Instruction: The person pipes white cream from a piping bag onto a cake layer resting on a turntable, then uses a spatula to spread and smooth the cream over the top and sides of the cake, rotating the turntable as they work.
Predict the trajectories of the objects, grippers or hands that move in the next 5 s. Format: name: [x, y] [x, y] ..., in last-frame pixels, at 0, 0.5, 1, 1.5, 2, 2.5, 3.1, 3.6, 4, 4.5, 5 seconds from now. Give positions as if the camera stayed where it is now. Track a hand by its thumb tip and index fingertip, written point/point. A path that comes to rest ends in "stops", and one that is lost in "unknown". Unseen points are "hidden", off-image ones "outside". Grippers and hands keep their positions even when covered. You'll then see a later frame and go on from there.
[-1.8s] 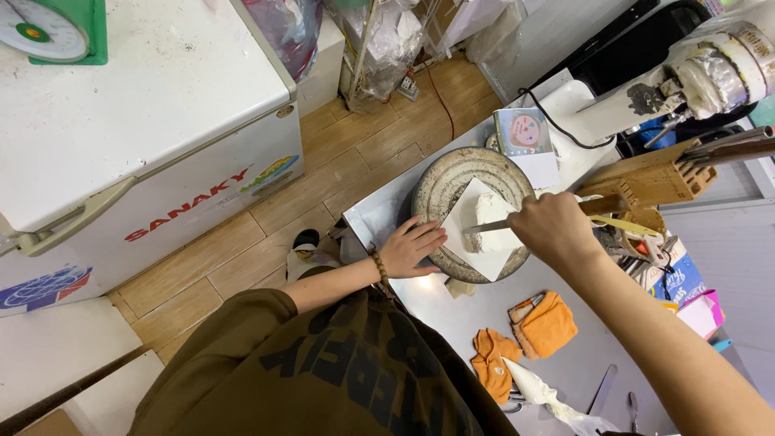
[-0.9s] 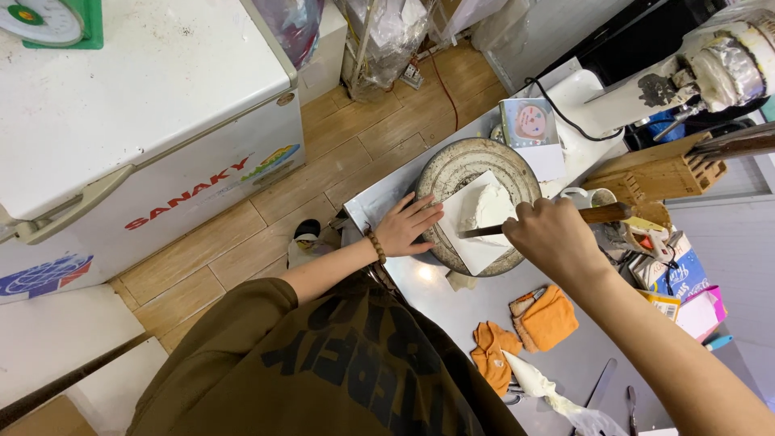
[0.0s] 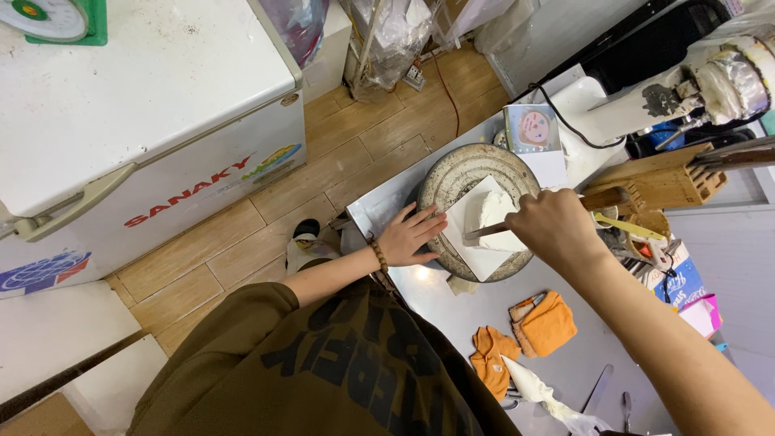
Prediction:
long icing spatula with wooden handle: [539, 217] [548, 186] [550, 215] [537, 209] [541, 205] [541, 236] [542, 230] [552, 211] [555, 166] [530, 172] [535, 187]
white heart-shaped cake on square board: [498, 223] [501, 221] [499, 224] [495, 219] [493, 217] [493, 212] [492, 198] stops
left hand: [437, 254]/[445, 222] [436, 254]/[445, 222] [438, 236]/[446, 203] [439, 236]/[425, 196] [438, 235]/[433, 223] [432, 219]/[427, 211] [428, 186]/[415, 173] [456, 240]/[420, 203] [452, 229]/[415, 200] [450, 227]/[418, 198] [447, 213]/[423, 183]
right hand: [533, 225]/[528, 226] [541, 195]/[544, 198] [540, 218]/[533, 217] [526, 219]/[522, 216] [527, 221]/[523, 218] [536, 243]/[533, 247] [534, 241]/[531, 243] [538, 217]/[527, 216] [536, 172]/[534, 178] [526, 178]/[525, 184] [527, 193]/[525, 200]

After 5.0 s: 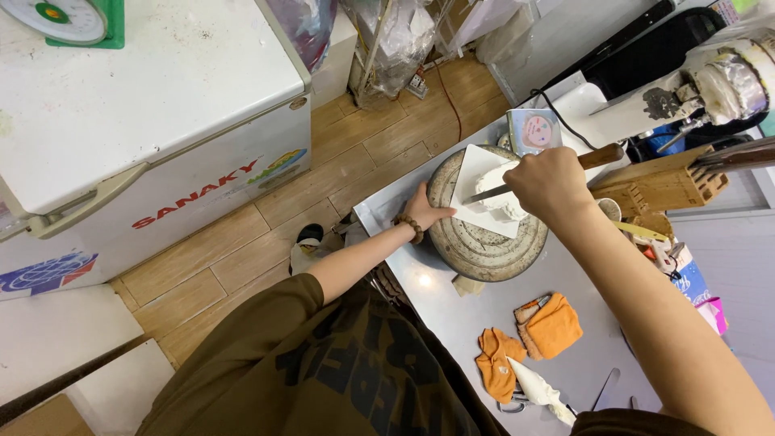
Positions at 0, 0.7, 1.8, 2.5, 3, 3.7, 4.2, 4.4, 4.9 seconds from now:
long icing spatula with wooden handle: [540, 178] [555, 189] [582, 214] [544, 244] [515, 241] [502, 250] [538, 295] [476, 258] [407, 196]
round metal cake turntable: [487, 213] [487, 212] [489, 209] [489, 211] [488, 212] [490, 213] [532, 219] [532, 219] [521, 215]
white heart-shaped cake on square board: [501, 191] [504, 187] [509, 186] [502, 185] [501, 186] [503, 188] [539, 193] [539, 193] [527, 188]
piping bag of white cream: [541, 391] [541, 391] [541, 391] [541, 391] [541, 391] [541, 391] [541, 391] [541, 391] [567, 400]
left hand: [454, 211]/[430, 183] [453, 199]/[428, 169] [452, 193]/[428, 163] [451, 213]/[438, 190] [449, 217]/[439, 192] [452, 219]/[438, 194] [471, 335]/[471, 312] [444, 285]/[443, 289] [433, 258]/[426, 261]
right hand: [533, 184]/[531, 191] [549, 193]/[548, 201] [575, 216]/[573, 223] [543, 285]/[550, 265] [515, 277]/[519, 258] [506, 277]/[513, 261] [499, 313]/[511, 297] [536, 347]/[546, 352] [565, 399]/[559, 382]

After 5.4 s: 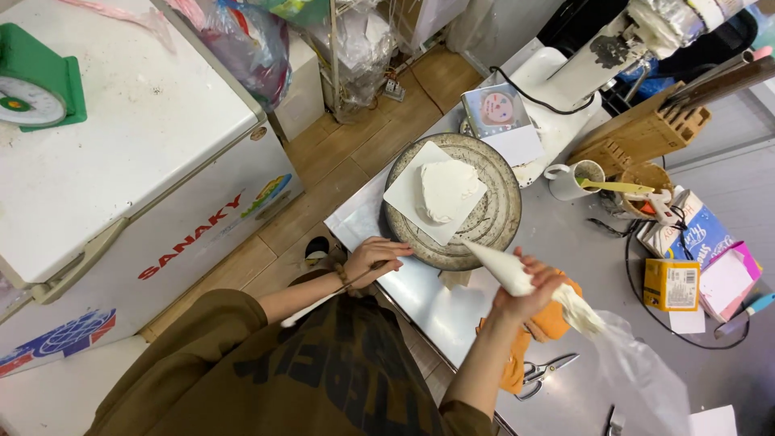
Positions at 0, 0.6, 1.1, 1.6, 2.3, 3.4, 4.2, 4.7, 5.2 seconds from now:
long icing spatula with wooden handle: [337, 292] [344, 255] [330, 234] [317, 201] [326, 180] [351, 153] [353, 158] [392, 145] [536, 281]
white heart-shaped cake on square board: [446, 189] [442, 187] [445, 180] [449, 171] [456, 170] [472, 181] [467, 172] [463, 166] [463, 166]
piping bag of white cream: [533, 285] [517, 257] [526, 250] [524, 230] [541, 240] [552, 250] [535, 216] [576, 309] [572, 349]
left hand: [399, 266]/[402, 266] [399, 259]/[410, 257] [389, 237]/[397, 242] [377, 206]/[387, 213] [382, 181]/[392, 188] [387, 190]/[395, 197] [387, 191]/[394, 199] [388, 204]/[380, 224] [464, 302]/[452, 321]
right hand: [567, 282]/[540, 283] [548, 248]/[514, 255] [563, 246]/[529, 248] [561, 221]/[527, 227] [581, 235]/[547, 239] [584, 238]/[548, 245] [551, 196]/[525, 209] [592, 290]/[579, 291] [488, 306]/[481, 287]

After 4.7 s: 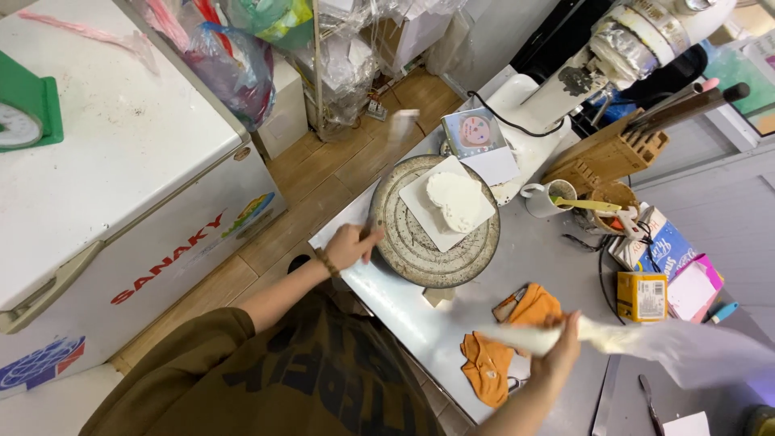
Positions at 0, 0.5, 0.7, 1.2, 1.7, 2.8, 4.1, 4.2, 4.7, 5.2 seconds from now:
long icing spatula with wooden handle: [385, 176] [526, 310] [501, 308] [476, 277] [462, 267] [464, 257] [466, 276] [464, 275] [463, 267] [456, 276]
round metal cake turntable: [435, 222] [435, 222] [435, 222] [441, 215] [438, 204] [441, 209] [442, 208] [442, 207] [442, 204] [442, 214]
white heart-shaped cake on square board: [454, 200] [454, 200] [454, 200] [459, 195] [444, 187] [446, 211] [452, 216] [453, 215] [451, 211] [452, 220]
piping bag of white cream: [563, 337] [562, 375] stops
left hand: [381, 233]/[373, 252] [457, 331]/[445, 350] [449, 329]/[440, 343] [401, 207]/[402, 173] [390, 193]/[394, 178] [395, 226]/[391, 233] [400, 214]/[396, 214] [399, 217]/[396, 216] [398, 218]/[396, 216] [392, 228]/[384, 237]
right hand: [579, 318]/[565, 319] [480, 336]/[472, 316] [472, 323]/[459, 308] [459, 316]/[471, 302] [442, 300]/[458, 286] [448, 294]/[461, 281] [443, 312]/[458, 301] [440, 310]/[456, 299] [440, 301]/[454, 289] [433, 313]/[449, 302]

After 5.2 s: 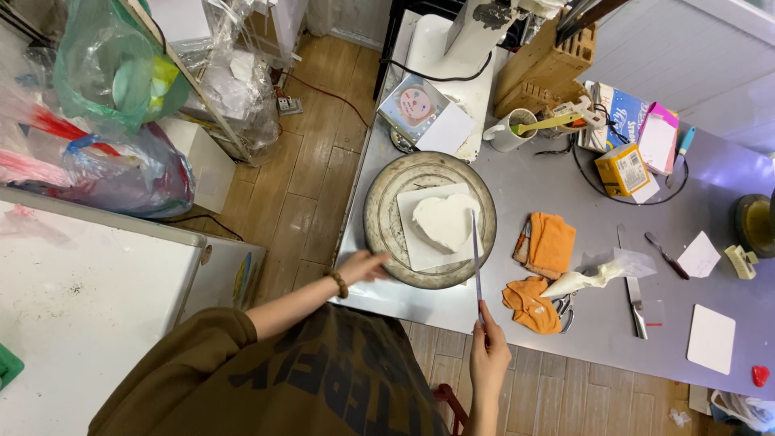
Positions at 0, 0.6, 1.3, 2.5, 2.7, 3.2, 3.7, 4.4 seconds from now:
long icing spatula with wooden handle: [477, 276] [479, 280] [453, 279] [462, 266] [434, 269] [448, 276] [474, 283] [465, 234]
left hand: [388, 253]/[381, 259] [373, 218]/[370, 213] [362, 218]/[370, 225] [361, 225]/[379, 242] [354, 214]/[372, 228] [362, 223]/[378, 238] [358, 220]/[374, 226] [427, 314]/[411, 323]
right hand: [478, 323]/[484, 304] [476, 325]/[482, 306] [459, 327]/[463, 306] [461, 312]/[466, 292] [447, 315]/[450, 294] [449, 323]/[454, 304] [469, 329]/[476, 310] [469, 281]/[479, 256]

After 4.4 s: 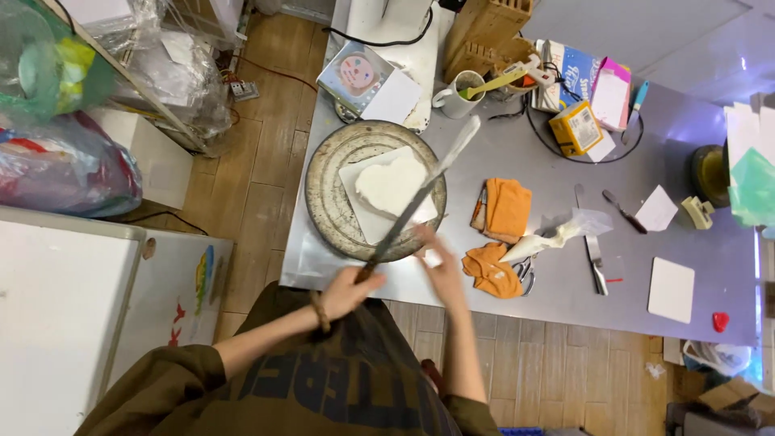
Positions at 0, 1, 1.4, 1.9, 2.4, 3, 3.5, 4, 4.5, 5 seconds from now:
long icing spatula with wooden handle: [415, 203] [290, 243] [310, 254] [306, 239] [302, 239] [296, 241] [399, 218] [475, 200] [463, 212] [451, 208]
piping bag of white cream: [545, 242] [545, 242] [550, 177] [552, 218] [514, 245] [528, 224] [566, 213] stops
left hand: [383, 287]/[367, 298] [351, 259]/[353, 267] [359, 261]/[359, 269] [352, 256]/[351, 264] [350, 253]/[352, 262] [347, 251]/[350, 261] [408, 265]/[397, 287] [401, 294]/[387, 271] [401, 278]/[396, 272] [378, 269]/[376, 244]
right hand: [421, 250]/[430, 223] [554, 187]/[534, 205] [517, 159]/[527, 159] [550, 175]/[535, 190] [510, 189]/[490, 208] [536, 187]/[513, 201] [493, 236]/[473, 212] [477, 248]/[465, 235] [475, 256]/[477, 236] [476, 245]/[470, 226]

